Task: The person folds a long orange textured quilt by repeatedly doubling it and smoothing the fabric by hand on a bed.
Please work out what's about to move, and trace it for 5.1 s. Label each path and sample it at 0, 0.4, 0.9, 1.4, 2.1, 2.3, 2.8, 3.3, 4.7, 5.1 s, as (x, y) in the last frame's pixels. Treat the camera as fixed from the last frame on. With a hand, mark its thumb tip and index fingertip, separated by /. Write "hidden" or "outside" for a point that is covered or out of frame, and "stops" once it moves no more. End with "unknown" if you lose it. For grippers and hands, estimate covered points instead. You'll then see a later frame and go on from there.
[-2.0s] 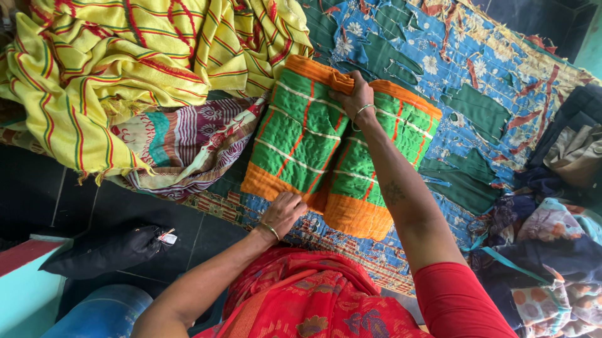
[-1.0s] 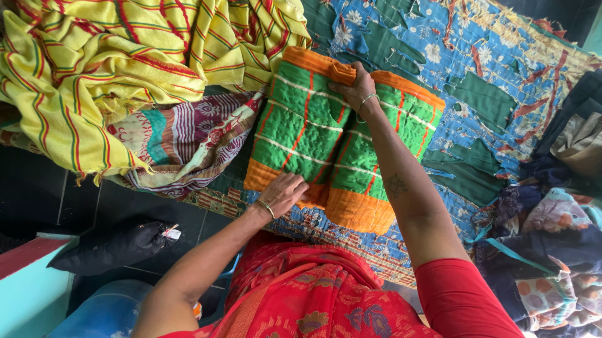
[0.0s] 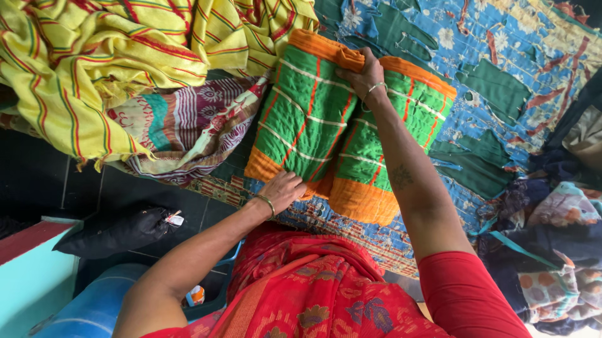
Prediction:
green checked quilt with orange border: (348, 125) (346, 127) (345, 127) (348, 132) (348, 132) (347, 129) (347, 129) (353, 130) (384, 154) (396, 153)
left hand: (296, 189)/(298, 188) (326, 196)/(329, 181) (303, 152)/(285, 124) (295, 150)/(270, 112) (328, 120)/(316, 84) (377, 162)/(389, 127) (371, 191)/(387, 164) (289, 107)/(258, 84) (400, 167)/(399, 148) (419, 161)/(414, 145)
right hand: (335, 72)/(350, 56) (334, 69)/(352, 53) (294, 108)/(299, 70) (279, 72)/(289, 23) (366, 118)/(402, 95) (381, 120)/(403, 95) (388, 89)/(426, 58) (330, 137)/(357, 104) (364, 118)/(386, 92) (386, 138)/(393, 115)

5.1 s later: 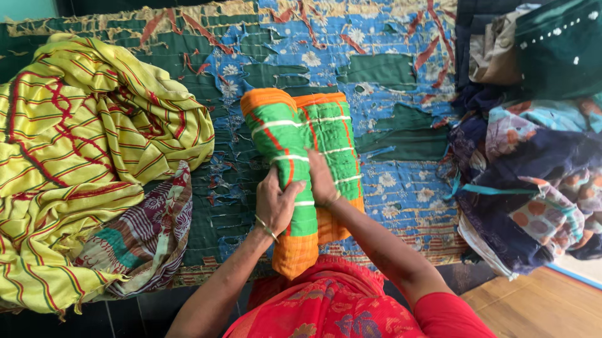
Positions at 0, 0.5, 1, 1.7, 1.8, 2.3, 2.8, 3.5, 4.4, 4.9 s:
green checked quilt with orange border: (303, 177) (318, 173) (323, 165) (334, 164) (333, 165) (328, 157) (332, 158) (326, 170) (321, 168) (336, 136)
left hand: (302, 181)/(296, 168) (351, 172)/(342, 171) (359, 161)/(348, 160) (376, 205)/(369, 169) (379, 218)/(373, 178) (371, 220)/(384, 199) (371, 209)/(379, 181) (335, 173)/(358, 151) (333, 146)/(350, 138) (318, 123)/(335, 99)
right hand: (300, 164)/(298, 142) (305, 248)/(296, 225) (357, 153)/(354, 135) (342, 163)/(345, 121) (325, 162)/(326, 120) (309, 135)/(316, 93) (311, 132)/(328, 90) (345, 178)/(365, 152) (350, 212)/(350, 196) (370, 178)/(385, 149)

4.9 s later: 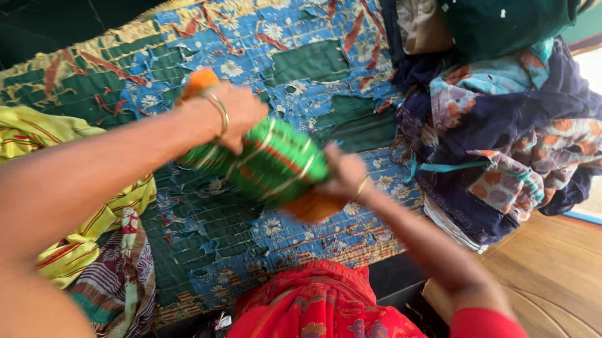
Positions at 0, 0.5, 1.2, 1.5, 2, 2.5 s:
green checked quilt with orange border: (263, 155) outside outside outside (319, 2) (318, 8)
left hand: (237, 149)/(251, 117) (286, 25)/(290, 11) (315, 40)/(305, 40) outside outside (309, 32)/outside
right hand: (315, 186)/(325, 153) (381, 23)/outside (354, 54)/(360, 41) outside outside (343, 75)/(370, 41)

